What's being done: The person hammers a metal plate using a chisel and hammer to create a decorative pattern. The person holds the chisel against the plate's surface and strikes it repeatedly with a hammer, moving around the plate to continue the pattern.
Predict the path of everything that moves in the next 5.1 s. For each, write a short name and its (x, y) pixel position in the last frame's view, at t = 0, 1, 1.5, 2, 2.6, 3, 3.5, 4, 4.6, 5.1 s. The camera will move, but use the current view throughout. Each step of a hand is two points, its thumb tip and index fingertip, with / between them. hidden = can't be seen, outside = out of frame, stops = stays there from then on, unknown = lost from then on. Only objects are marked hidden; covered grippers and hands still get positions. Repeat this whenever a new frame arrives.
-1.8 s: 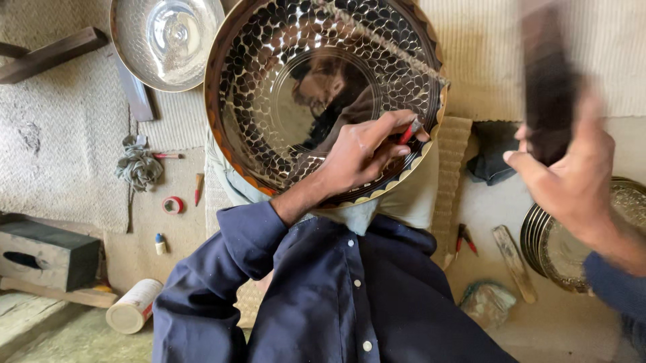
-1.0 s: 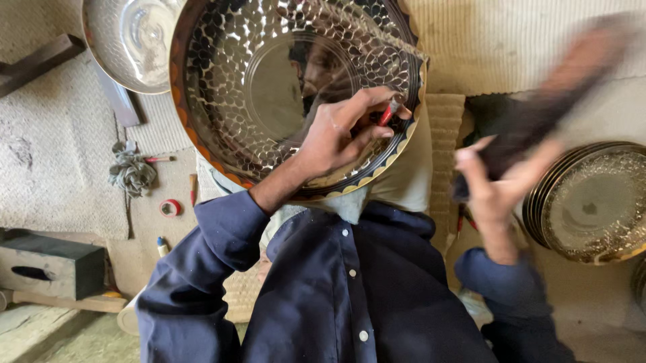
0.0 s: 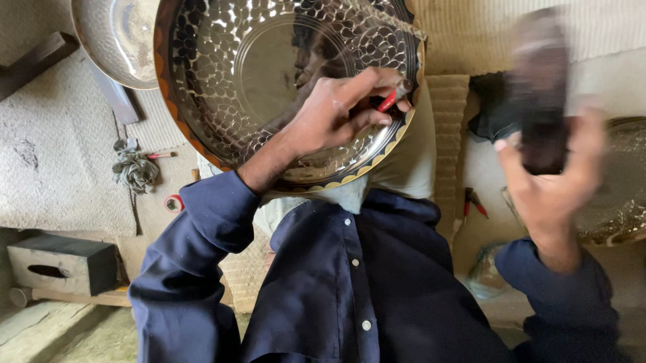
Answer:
large patterned metal plate: (288, 69) (288, 69) (288, 69) (288, 69) (288, 69) (288, 69) (288, 69) (288, 69) (288, 113) (274, 91)
red-handled chisel: (394, 97) (399, 99) (393, 102) (397, 99) (400, 97) (399, 100) (386, 98) (80, 99) (114, 55) (138, 22)
dark wooden mallet bar: (542, 93) (497, 80) (451, 93) (464, 84) (493, 77) (485, 81) (486, 112) (436, 207) outside outside
twisted rope: (376, 12) (376, 12) (376, 12) (376, 12) (376, 12) (376, 12) (376, 12) (376, 12) (274, 46) (213, 57)
left hand: (386, 118)/(400, 77) (388, 120)/(391, 90) (390, 121)/(401, 84) (393, 117)/(404, 76) (393, 118)/(405, 79) (393, 118)/(406, 81) (385, 109)/(400, 74) (93, 93)/(33, 65) (208, 63)/(182, 16) (150, 41)/(122, 6)
right hand: (504, 149)/(580, 105) (498, 131)/(538, 66) (495, 124)/(510, 69) (512, 126)/(504, 64) (520, 122)/(547, 53) (526, 129)/(543, 70) (517, 135)/(527, 99) (438, 187)/(436, 171) (400, 105)/(409, 68) (445, 46)/(446, 28)

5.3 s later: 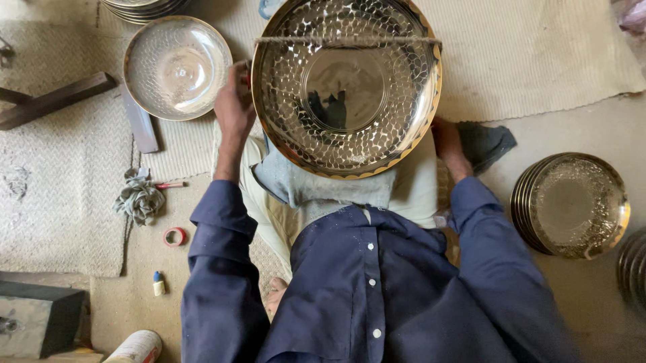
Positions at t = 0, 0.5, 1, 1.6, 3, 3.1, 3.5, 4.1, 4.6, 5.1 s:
large patterned metal plate: (346, 85) (345, 89) (372, 89) stops
red-handled chisel: (247, 77) (235, 69) (294, 25) (407, 103) (434, 119) (433, 119) (439, 119) (435, 120) (441, 118) (443, 118)
dark wooden mallet bar: (442, 220) (442, 220) (442, 220) (458, 206) (567, 170) (570, 177) (574, 168) (484, 116) (498, 105) (505, 95)
twisted rope: (347, 39) (349, 46) (385, 42) (388, 53) stops
left hand: (263, 87)/(248, 62) (247, 78)/(236, 56) (285, 44)/(290, 18) (410, 119)/(413, 91) (427, 134)/(443, 106) (427, 134)/(441, 105) (431, 136)/(447, 104) (433, 135)/(445, 109) (432, 133)/(449, 100) (431, 131)/(453, 101)
right hand: (413, 117)/(411, 107) (439, 100)/(444, 81) (451, 65)/(461, 39) (471, 225)/(460, 198) (530, 193)/(610, 171) (543, 190)/(613, 172) (545, 165)/(571, 148) (512, 160)/(521, 125) (507, 154)/(521, 114) (507, 151)/(534, 103)

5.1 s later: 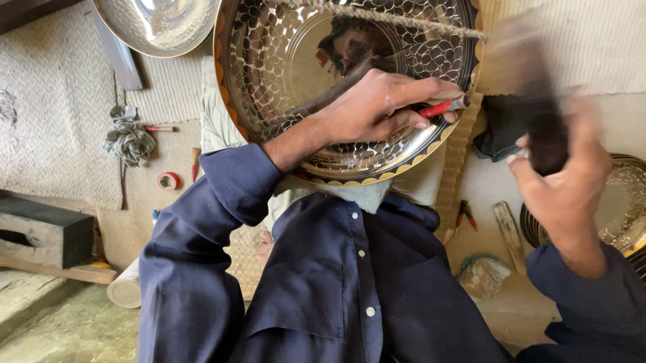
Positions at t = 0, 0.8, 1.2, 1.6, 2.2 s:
dark wooden mallet bar: (532, 99) (594, 81) (570, 87) (517, 113) (580, 179)
right hand: (522, 152)/(575, 100) (516, 147)/(569, 83) (526, 146)/(563, 94) (534, 153)/(553, 111) (537, 178)/outside

